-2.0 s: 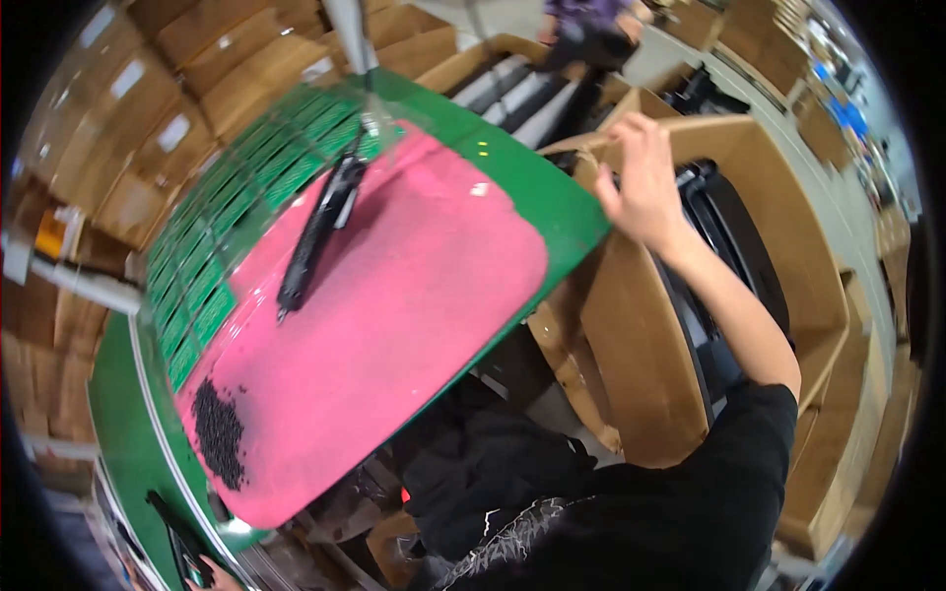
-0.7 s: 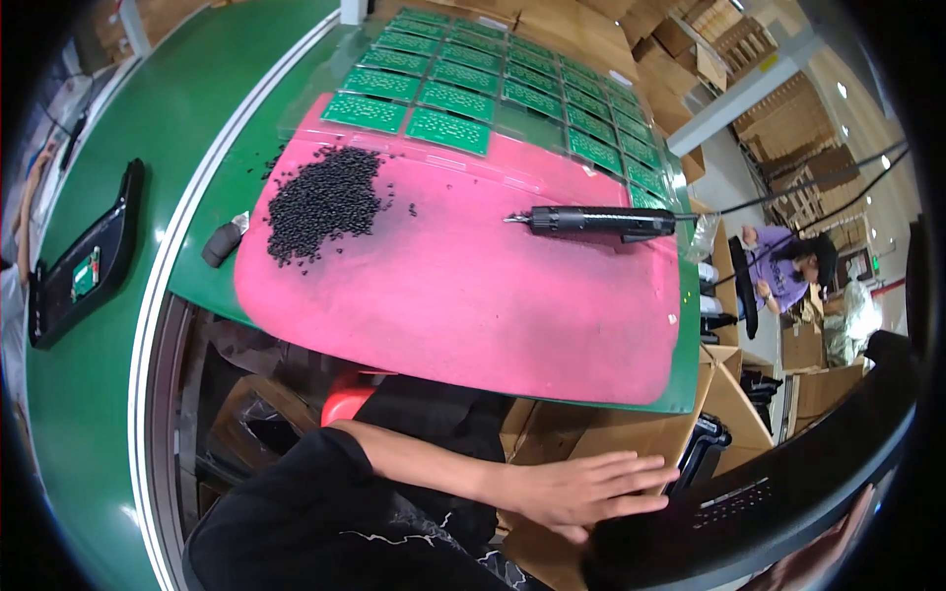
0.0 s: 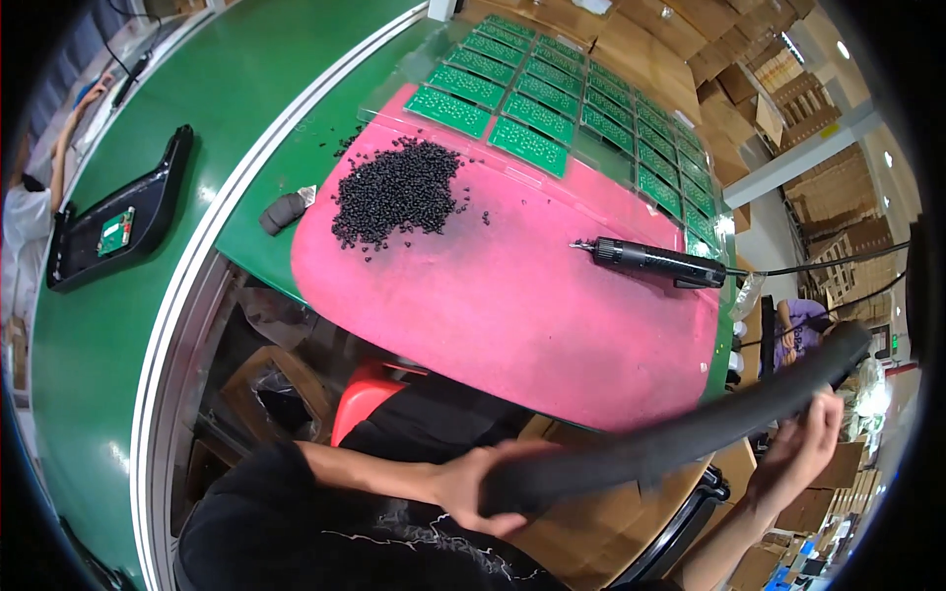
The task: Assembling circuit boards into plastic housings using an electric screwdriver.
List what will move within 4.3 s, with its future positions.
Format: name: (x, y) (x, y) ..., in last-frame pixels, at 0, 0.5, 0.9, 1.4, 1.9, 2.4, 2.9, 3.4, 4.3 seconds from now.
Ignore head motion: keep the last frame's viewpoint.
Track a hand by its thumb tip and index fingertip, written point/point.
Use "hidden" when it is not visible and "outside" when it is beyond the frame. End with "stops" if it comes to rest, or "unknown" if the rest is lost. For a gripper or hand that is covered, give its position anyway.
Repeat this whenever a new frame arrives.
black plastic housing: (680, 440) (560, 359) (563, 344) (552, 339) stops
green circuit board: (658, 192) (658, 192) (661, 186) (653, 208) (633, 301) (610, 325) (577, 323) (574, 326) (565, 333)
left hand: (512, 521)/(551, 439) (412, 331)/(409, 239) (408, 307)/(417, 271) (555, 235)/(598, 153) (580, 299)/(608, 282) (541, 340)/(589, 283) (516, 333)/(548, 283) (513, 334)/(546, 285) (479, 195)/(486, 178)
right hand: (814, 406)/(808, 396) (667, 224)/(672, 212) (650, 220)/(662, 201) (666, 278)/(669, 208) (660, 322)/(669, 299) (623, 392)/(654, 324) (596, 370)/(620, 320) (595, 370)/(618, 321) (749, 309)/(756, 296)

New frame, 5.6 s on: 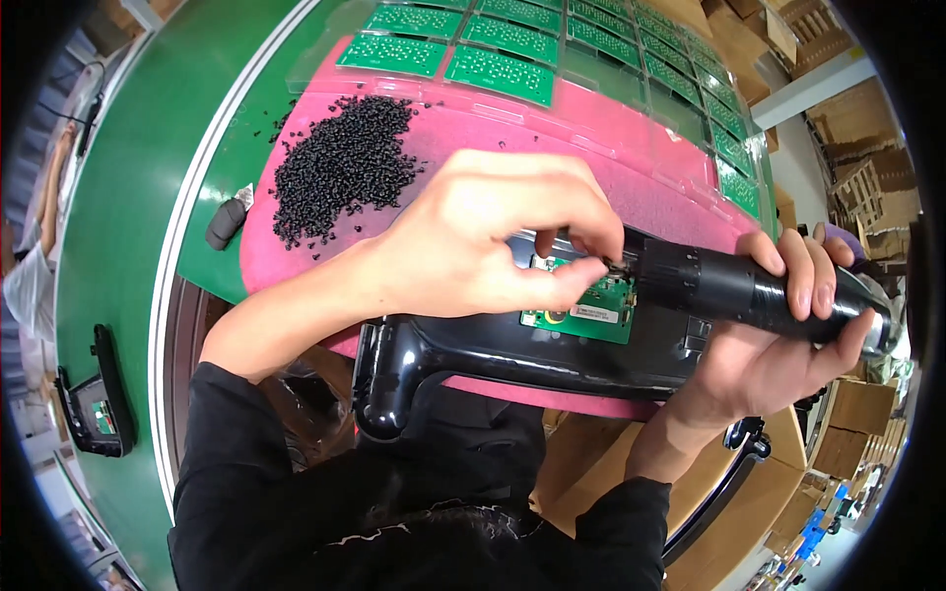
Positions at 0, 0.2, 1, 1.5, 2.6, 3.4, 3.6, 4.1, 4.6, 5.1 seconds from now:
black electric screwdriver: (746, 291) (756, 320) (718, 328) (747, 342) (703, 413) (692, 388) (682, 374) (679, 361) (684, 383) (650, 399)
left hand: (583, 268)/(601, 244) (565, 266)/(573, 250) (548, 252)/(560, 237) (537, 322)/(545, 310) (544, 342)/(546, 323) (559, 281)/(552, 266) (548, 276)/(546, 264) (531, 296)/(537, 280) (534, 324)/(536, 303) (535, 314)/(536, 296)
right hand: (870, 326)/(847, 258) (875, 372)/(860, 309) (841, 388)/(824, 310) (840, 378)/(813, 299) (751, 542)/(775, 475) (732, 507)/(743, 426) (694, 498)/(731, 388) (619, 436)/(680, 331) (720, 491)/(748, 437) (625, 500)/(667, 418)

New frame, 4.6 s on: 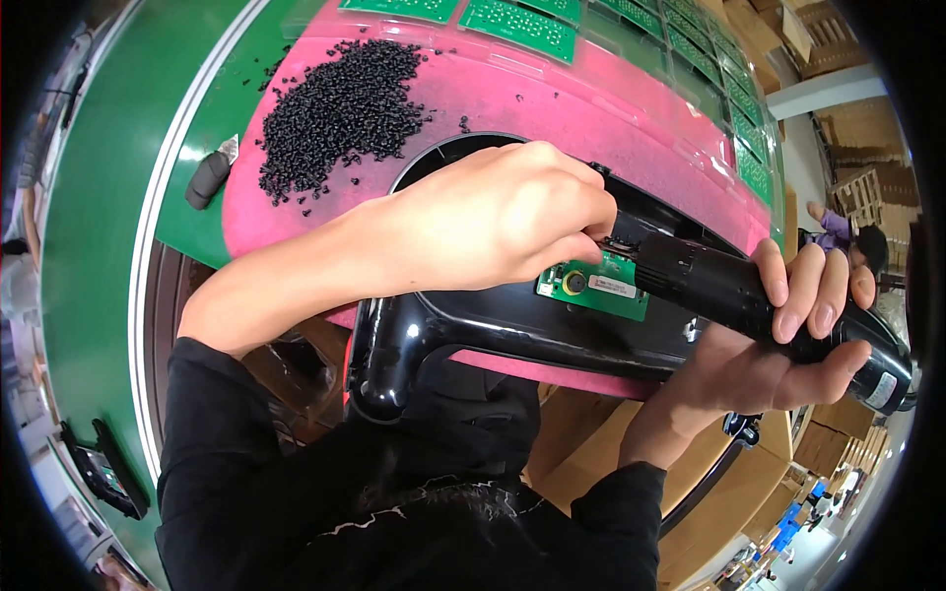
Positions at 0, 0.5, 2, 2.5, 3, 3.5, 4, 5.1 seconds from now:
green circuit board: (594, 278) (594, 278) (594, 278) (594, 278) (594, 278) (594, 278) (594, 278) (579, 300)
black electric screwdriver: (761, 307) (739, 319) (790, 357) (808, 329) (790, 317) (792, 330) (810, 301) (747, 185)
left hand: (587, 252)/(584, 226) (587, 233)/(583, 212) (577, 330)/(643, 236) (606, 185)/(590, 133) (591, 297)/(593, 260) (587, 294)/(604, 270) (584, 236)/(607, 208) (525, 203)/(515, 180)
right hand: (865, 371)/(868, 290) (809, 383)/(801, 262) (865, 434)/(877, 340) (843, 357)/(836, 271) (879, 384)/(880, 305) (887, 413)/(893, 328) (850, 349)/(852, 260) (852, 249)/(838, 226)

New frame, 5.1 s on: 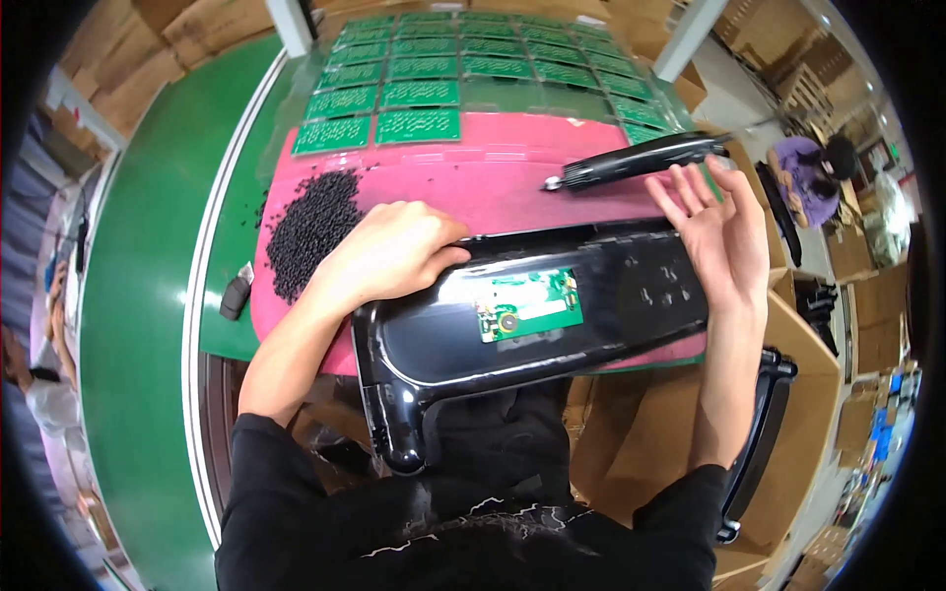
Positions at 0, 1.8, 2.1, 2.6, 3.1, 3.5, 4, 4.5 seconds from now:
black plastic housing: (525, 307) (142, 340) stops
black plastic housing: hidden (771, 418) (753, 400) (823, 293) (535, 258) (532, 266) (518, 280) (518, 280)
green circuit board: (529, 304) (144, 342) stops
green circuit board: (417, 127) (417, 127) (417, 127) (417, 127) (417, 127) (415, 131) (443, 94) (511, 178)
left hand: (458, 254)/(447, 240) (399, 482)/(392, 474) (380, 398)/(377, 391) (481, 335)/(498, 299) (469, 234)/(468, 220) (445, 197)/(453, 180) (405, 178)/(412, 156) (478, 217)/(486, 159)
right hand: (724, 167)/(713, 153) (727, 318)/(723, 321) (787, 409)/(784, 413) (901, 367)/(896, 352) (624, 258)/(617, 261) (442, 127)/(433, 110) (502, 88)/(491, 80) (572, 206)/(572, 146)

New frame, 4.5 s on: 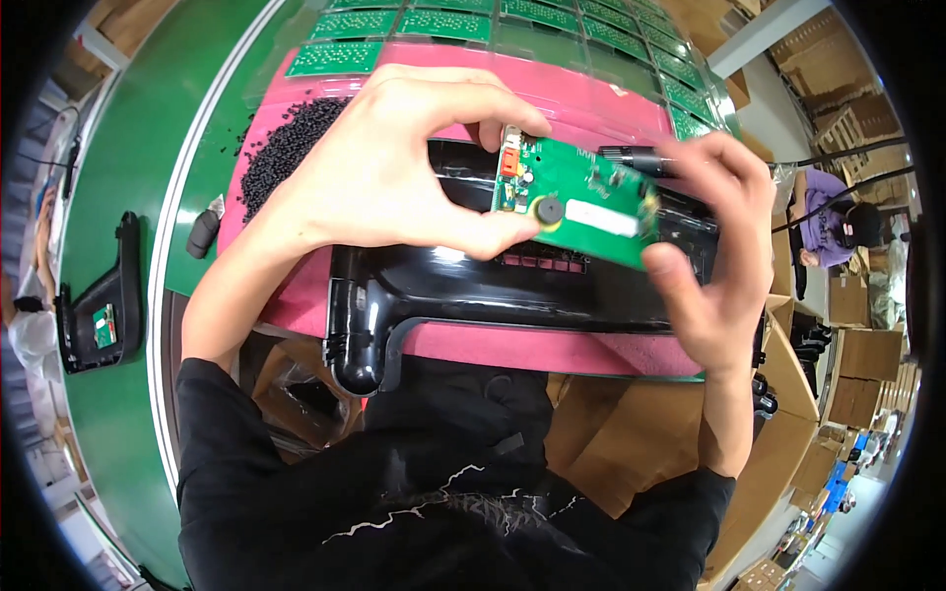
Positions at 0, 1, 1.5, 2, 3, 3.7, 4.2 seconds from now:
green circuit board: (576, 199) (535, 238) (524, 236) (519, 235) stops
black electric screwdriver: (650, 161) (650, 161) (650, 161) (650, 161) (668, 166) (672, 96) (603, 150)
left hand: (507, 220)/(535, 134) (476, 262)/(498, 192) (463, 259)/(488, 192) (458, 257)/(483, 189) (356, 140)/(361, 119) (387, 96)/(388, 86) (443, 191)/(454, 148)
right hand: (635, 240)/(665, 165) (592, 284)/(598, 216) (581, 278)/(588, 212) (578, 276)/(583, 209) (725, 170)/(726, 145) (776, 66)/(707, 22) unknown

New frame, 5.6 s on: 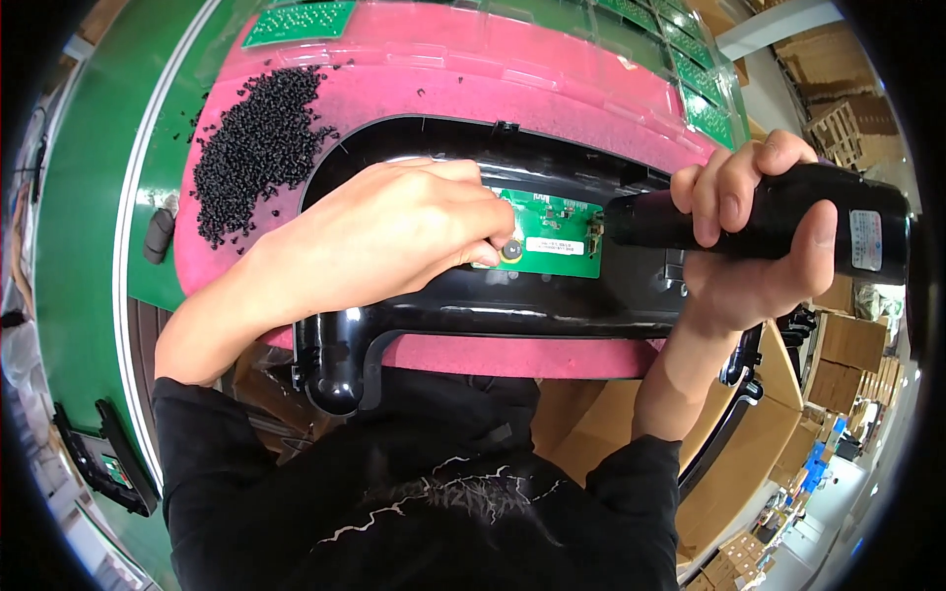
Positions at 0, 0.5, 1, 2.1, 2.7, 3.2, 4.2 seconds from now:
black electric screwdriver: (754, 222) (727, 216) (684, 359) (634, 190) (669, 295) (659, 343) (560, 295)
left hand: (484, 260)/(486, 237) (467, 242)/(473, 220) (499, 257)/(497, 239) (468, 200)/(457, 183) (488, 249)/(476, 229) (495, 269)/(501, 254) (483, 198)/(475, 182)
right hand: (830, 214)/(771, 149) (805, 209)/(726, 132) (817, 538)/(860, 370) (767, 184)/(642, 81) (831, 433)/(825, 296) (798, 479)/(805, 347) (650, 384)/(562, 173)

